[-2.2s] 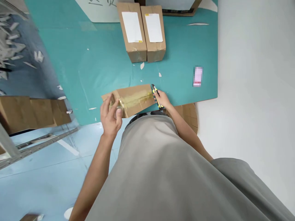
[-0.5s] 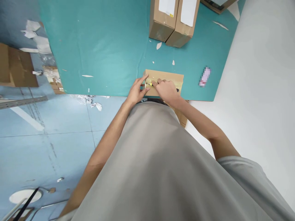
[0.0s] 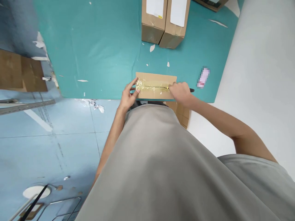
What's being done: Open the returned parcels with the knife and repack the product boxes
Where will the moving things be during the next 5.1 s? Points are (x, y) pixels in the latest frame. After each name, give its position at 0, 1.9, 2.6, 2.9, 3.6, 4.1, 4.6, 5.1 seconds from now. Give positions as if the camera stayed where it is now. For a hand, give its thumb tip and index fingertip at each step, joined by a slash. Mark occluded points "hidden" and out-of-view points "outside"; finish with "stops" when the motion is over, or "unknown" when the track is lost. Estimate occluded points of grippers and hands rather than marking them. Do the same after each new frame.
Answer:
taped brown cardboard parcel: (156, 86) (146, 82) (145, 81) (144, 82) (145, 88) (144, 90) (147, 85) (143, 81)
yellow and black utility knife: (177, 89) (168, 86) (137, 89) (134, 90) (131, 100) (131, 104) (169, 98) (163, 93)
left hand: (141, 90)/(138, 78) (130, 79)/(131, 69) (133, 73)/(133, 68) (134, 74)/(133, 68) (132, 77)/(132, 69) (131, 77)/(132, 71) (132, 70)/(134, 66) (157, 92)/(162, 82)
right hand: (168, 91)/(167, 90) (159, 82)/(164, 89) (133, 91)/(138, 83) (131, 92)/(137, 85) (131, 105)/(136, 98) (133, 112)/(133, 104) (166, 98)/(167, 92) (163, 95)/(165, 88)

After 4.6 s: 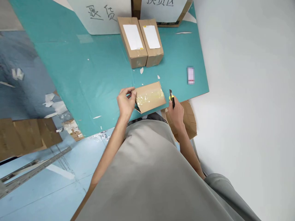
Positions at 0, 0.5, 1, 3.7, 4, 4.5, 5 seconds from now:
yellow and black utility knife: (172, 100) (168, 97) (167, 94) (172, 96) (185, 87) (181, 87) (181, 87)
left hand: (135, 92)/(135, 88) (161, 100)/(161, 91) (158, 100)/(159, 92) (155, 100)/(154, 96) stops
right hand: (169, 101)/(168, 97) (166, 101)/(164, 95) (165, 101)/(164, 95) (169, 105)/(164, 104) (180, 92)/(180, 88) (165, 108)/(158, 97) (162, 109)/(162, 105)

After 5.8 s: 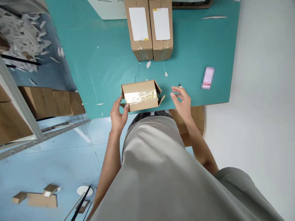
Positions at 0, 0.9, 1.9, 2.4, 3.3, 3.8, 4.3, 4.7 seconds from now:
taped brown cardboard parcel: (141, 96) (152, 95) (142, 88) (141, 94) (136, 93) stops
green product box with pink bottle picture: hidden hidden (135, 87) (135, 87) (139, 88) (118, 67) hidden hidden
left hand: (129, 104)/(122, 95) (131, 89)/(133, 89) (136, 108)/(135, 92) (126, 102)/(120, 90) (139, 93)/(135, 90) (112, 70)/(105, 52) unknown
right hand: (171, 93)/(170, 87) (174, 94)/(179, 84) (148, 87)/(149, 71) (168, 90)/(166, 82) unknown

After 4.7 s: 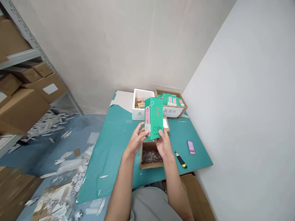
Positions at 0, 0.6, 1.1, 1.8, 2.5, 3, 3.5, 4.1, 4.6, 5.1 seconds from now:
green product box with pink bottle picture: (154, 118) (151, 120) (160, 120) (155, 120) (152, 121) (158, 121) (166, 124) (181, 122) (182, 98) (183, 101)
left hand: (150, 130)/(148, 124) (150, 134)/(143, 127) (149, 136)/(149, 123) (149, 134)/(148, 127) (152, 133)/(146, 123) (152, 131)/(151, 128) (166, 132)/(158, 130) (181, 127)/(176, 127) (192, 114)/(189, 113) (149, 150)/(139, 149)
right hand: (159, 130)/(159, 127) (159, 134)/(161, 131) (160, 136)/(164, 131) (159, 135)/(162, 130) (150, 142)/(157, 132) (162, 135)/(163, 130) (168, 135)/(164, 133) (184, 128)/(182, 129) (187, 101)/(186, 102) (174, 146)/(173, 149)

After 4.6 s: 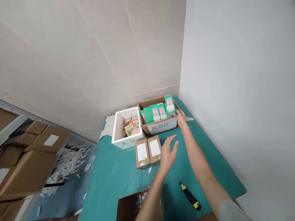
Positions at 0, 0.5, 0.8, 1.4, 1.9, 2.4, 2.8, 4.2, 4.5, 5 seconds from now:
taped brown cardboard parcel: (138, 206) (138, 206) (144, 215) (143, 220) (143, 220) (143, 220) (143, 220) (139, 210) (123, 205) (124, 214)
clear bubble wrap: (142, 201) (142, 201) (142, 201) (154, 199) (152, 208) outside outside hidden hidden hidden
left hand: (178, 141)/(177, 136) (126, 219)/(116, 213) (133, 217)/(128, 207) unknown
right hand: (177, 109)/(178, 109) (168, 192)/(170, 192) (155, 211)/(154, 214) (153, 210)/(156, 194) (152, 216)/(151, 196) outside outside (162, 216)/(162, 199) (149, 209)/(150, 197) (150, 207)/(152, 208)

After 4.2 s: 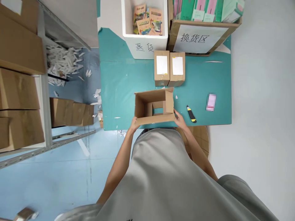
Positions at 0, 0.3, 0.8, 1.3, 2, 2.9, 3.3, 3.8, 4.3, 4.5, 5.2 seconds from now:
taped brown cardboard parcel: (154, 107) (141, 99) (141, 106) (141, 104) (145, 104) (149, 108) (163, 119) (176, 147) (169, 182) (154, 199) (148, 215)
left hand: (147, 117)/(143, 114) (132, 115)/(131, 113) (129, 115)/(136, 116) (134, 115)/(135, 114) (136, 118)/(129, 119) (130, 113)/(129, 109) (146, 118)/(145, 112) (168, 150)/(170, 137) (166, 193)/(168, 186) (152, 215)/(155, 209) (136, 216)/(141, 210)
right hand: (169, 116)/(169, 109) (161, 110)/(160, 104) (158, 111)/(159, 112) (155, 107)/(153, 109) (160, 104)/(165, 102) (165, 115)/(169, 112) (177, 134)/(181, 135) (186, 176)/(189, 172) (156, 216)/(155, 207) outside/(140, 217) outside

